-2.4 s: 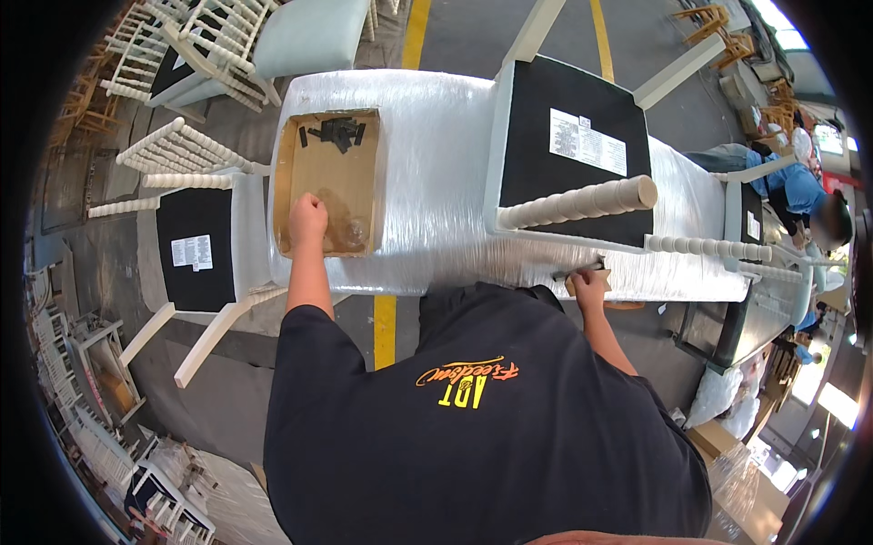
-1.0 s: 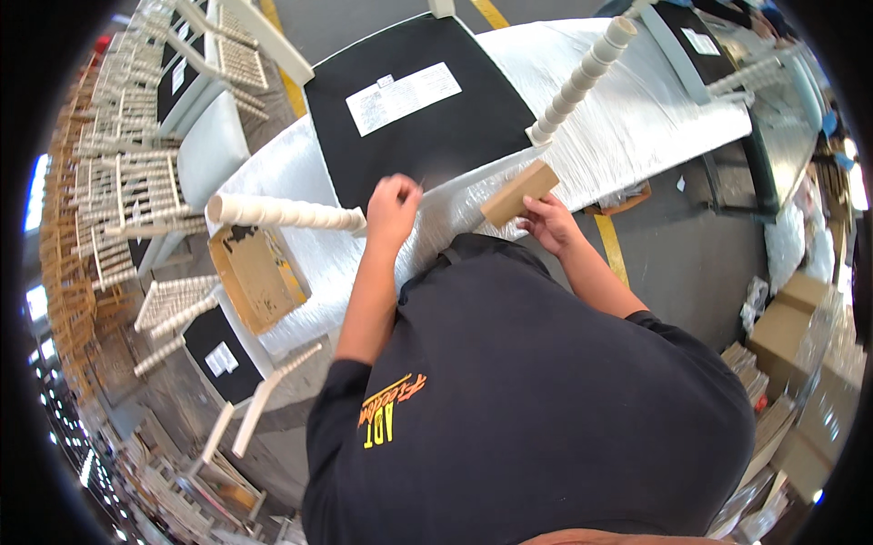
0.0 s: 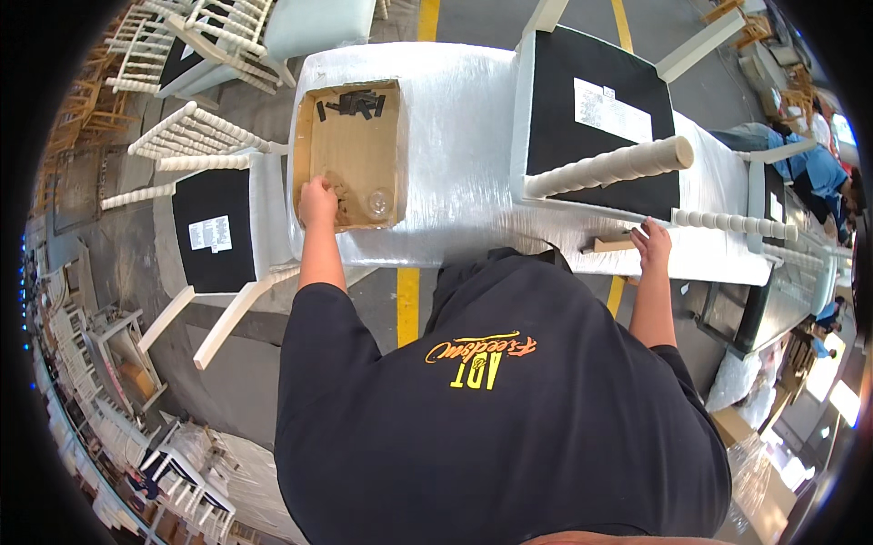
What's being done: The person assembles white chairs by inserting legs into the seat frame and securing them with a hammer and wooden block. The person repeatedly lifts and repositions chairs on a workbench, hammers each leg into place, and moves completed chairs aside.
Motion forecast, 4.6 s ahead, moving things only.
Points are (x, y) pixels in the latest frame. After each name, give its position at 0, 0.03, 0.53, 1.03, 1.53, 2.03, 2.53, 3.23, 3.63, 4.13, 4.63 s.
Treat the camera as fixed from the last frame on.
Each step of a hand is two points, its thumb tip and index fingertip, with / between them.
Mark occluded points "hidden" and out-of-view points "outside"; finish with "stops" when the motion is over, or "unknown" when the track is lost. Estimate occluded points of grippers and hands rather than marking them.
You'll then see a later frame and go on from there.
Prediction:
wooden block: (614, 245) (614, 245) (614, 245) (614, 245) (614, 245) (614, 245) (614, 245) (624, 255) (656, 221) (651, 213) (651, 212)
left hand: (327, 185)/(323, 180) (328, 184)/(325, 179) (332, 179)/(333, 175) (333, 178)/(329, 178) (336, 180)/(333, 177) (333, 180)/(328, 181) (415, 194)/(411, 193) (559, 163)/(556, 159) (587, 190)/(588, 181) (605, 212)/(617, 196) (592, 182)/(591, 170)
right hand: (647, 215)/(643, 220) (647, 216)/(644, 220) (614, 274)/(614, 276) (601, 282)/(599, 285) (600, 270)/(598, 274) (601, 272)/(599, 274) (624, 250)/(619, 262) (620, 249)/(615, 246) (652, 223)/(645, 214) (641, 221)/(655, 210) (625, 219)/(636, 195)

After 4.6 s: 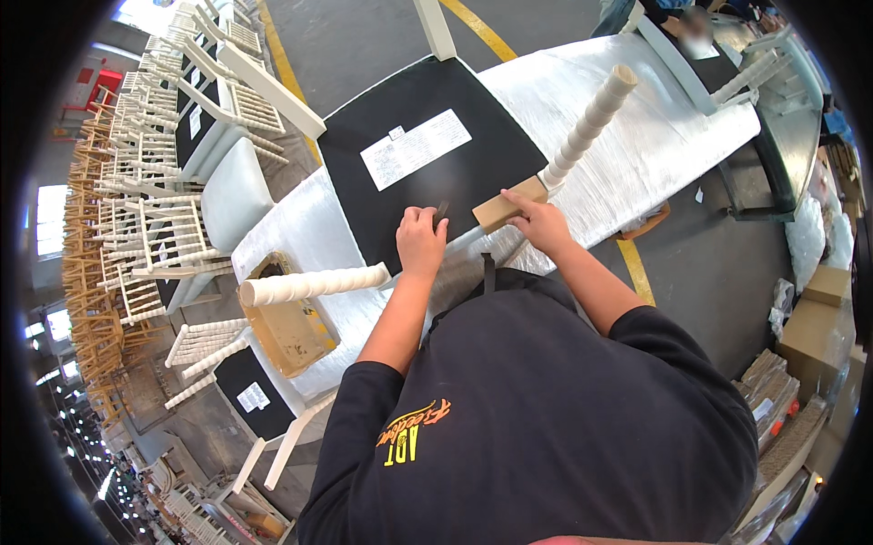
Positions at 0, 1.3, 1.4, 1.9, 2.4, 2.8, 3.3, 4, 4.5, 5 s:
wooden block: (509, 203) (510, 203) (510, 204) (510, 204) (510, 204) (511, 202) (511, 204) (512, 204) (518, 214) (535, 227)
small dark metal nameplate: (441, 213) (455, 230) stops
left hand: (446, 219)/(436, 211) (460, 232)/(456, 223) stops
right hand: (510, 221)/(502, 190) (505, 222)/(500, 189) (506, 222)/(500, 189) (507, 222)/(500, 191) (507, 221)/(500, 190) (503, 225)/(499, 191) (507, 223)/(502, 189) (507, 224)/(503, 189) (519, 233)/(511, 201) (543, 241)/(548, 218)

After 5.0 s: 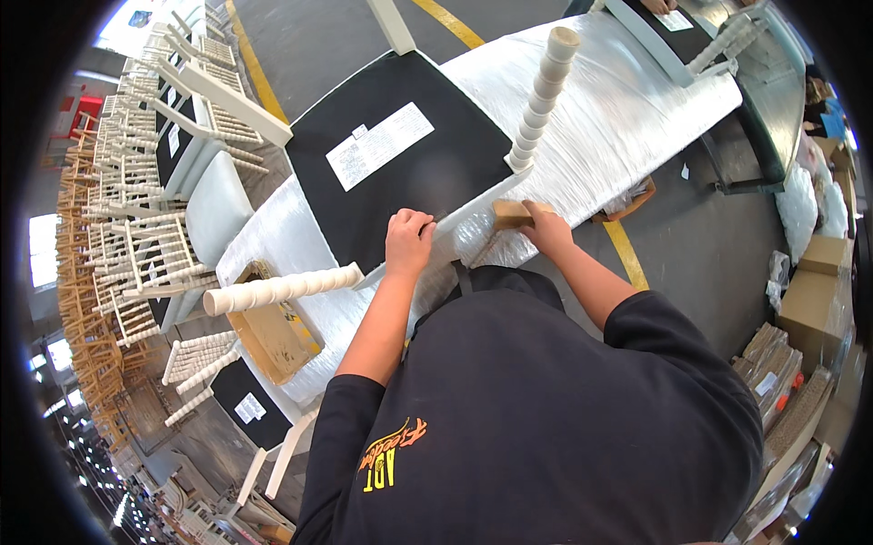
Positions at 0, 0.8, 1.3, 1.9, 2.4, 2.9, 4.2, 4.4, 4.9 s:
wooden block: (511, 214) (541, 193) (541, 218) (532, 226) (522, 235) stops
small dark metal nameplate: (427, 226) (429, 228) (433, 225) hidden hidden hidden (445, 211) (445, 209) (447, 204)
right hand: (522, 227)/(525, 204) (540, 213)/(561, 201) (533, 215)/(547, 236) (407, 198)/(406, 197) (408, 205)/(405, 202) (406, 191)/(411, 190) (452, 200)/(460, 202) stops

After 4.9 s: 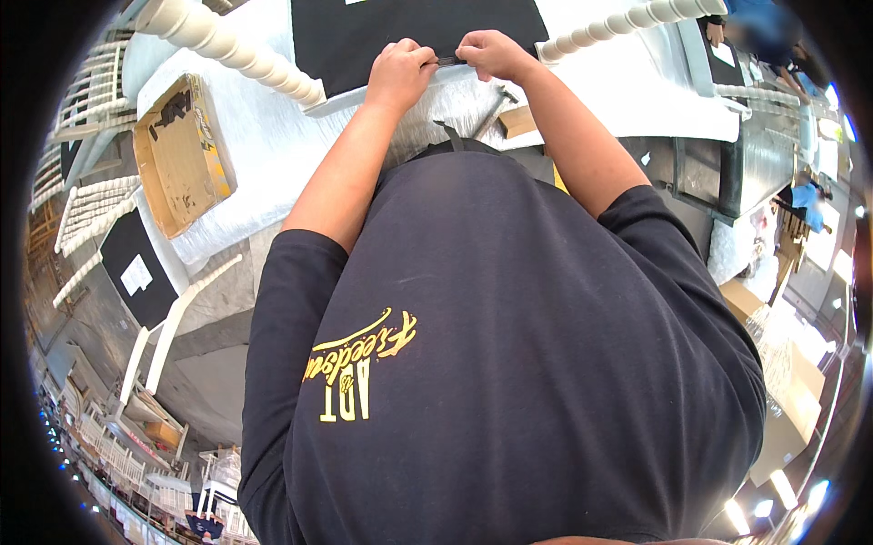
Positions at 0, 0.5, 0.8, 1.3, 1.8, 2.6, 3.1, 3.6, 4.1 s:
small metal hammer: (491, 112) (491, 112) (491, 112) (491, 112) (491, 112) (507, 129) (479, 69) stops
right hand: (456, 54)/(458, 59) (454, 56)/(459, 59) (452, 56)/(460, 58) (450, 58)/(457, 56) (481, 61)/(480, 68) (513, 141)/(509, 146) (482, 97)/(491, 94) stops

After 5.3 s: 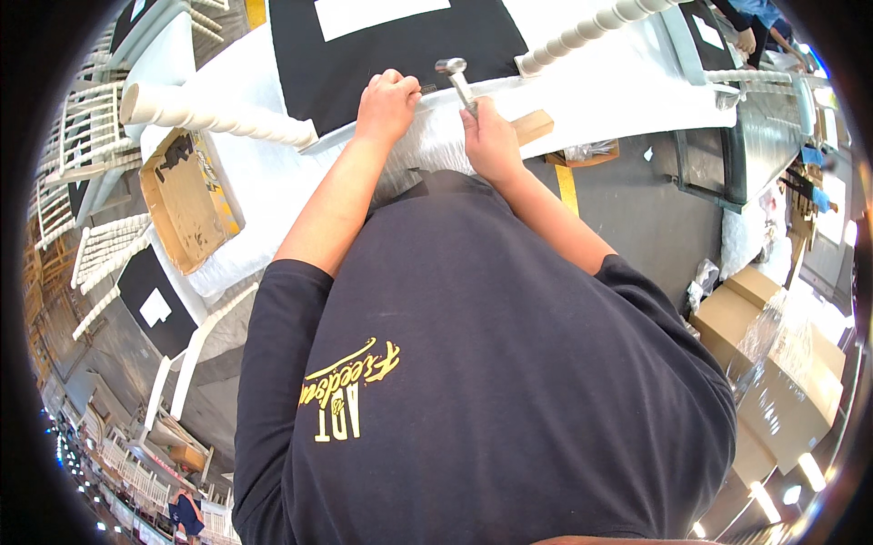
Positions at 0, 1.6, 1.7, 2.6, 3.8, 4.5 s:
small metal hammer: (462, 87) (464, 92) (466, 91) (449, 99) (436, 147) hidden
left hand: (418, 93)/(417, 89) (418, 97)/(416, 93) (418, 98)/(415, 94) (411, 95)/(410, 89) (367, 69)/(358, 69) (422, 106)/(417, 92)
right hand: (462, 113)/(474, 111) (460, 118)/(472, 115) (460, 119)/(472, 116) (448, 126)/(461, 120) (454, 156)/(453, 149) (426, 109)/(419, 112)

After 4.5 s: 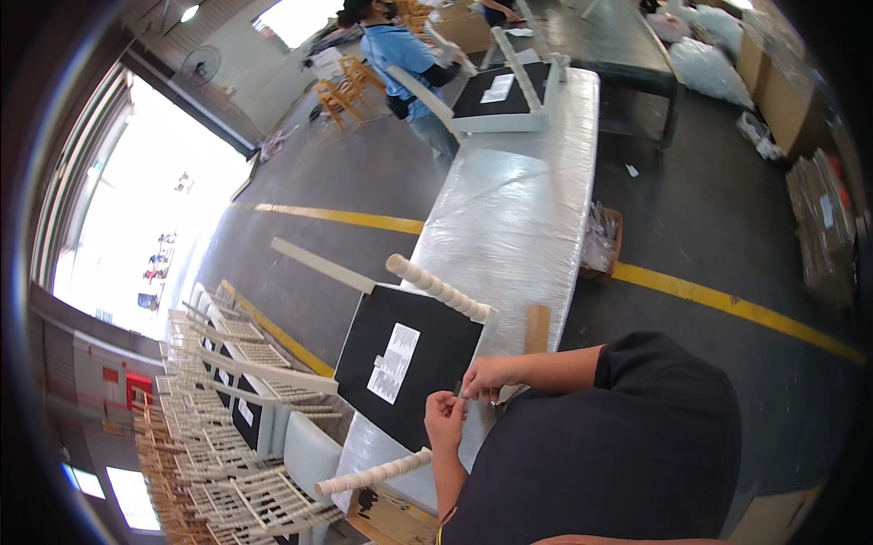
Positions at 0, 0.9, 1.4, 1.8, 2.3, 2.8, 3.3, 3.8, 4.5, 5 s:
left hand: (462, 395)/(453, 391) (481, 398)/(471, 391) (451, 409)/(443, 406) (421, 460)/(418, 461) (392, 456)/(381, 455) stops
right hand: (466, 394)/(466, 397) (479, 398)/(484, 399) (469, 376)/(474, 378) (449, 380)/(453, 376) (452, 383)/(453, 380) (454, 382)/(456, 380) (455, 382)/(458, 380) (455, 382)/(458, 380) (453, 385)/(456, 379) (522, 381)/(520, 373)

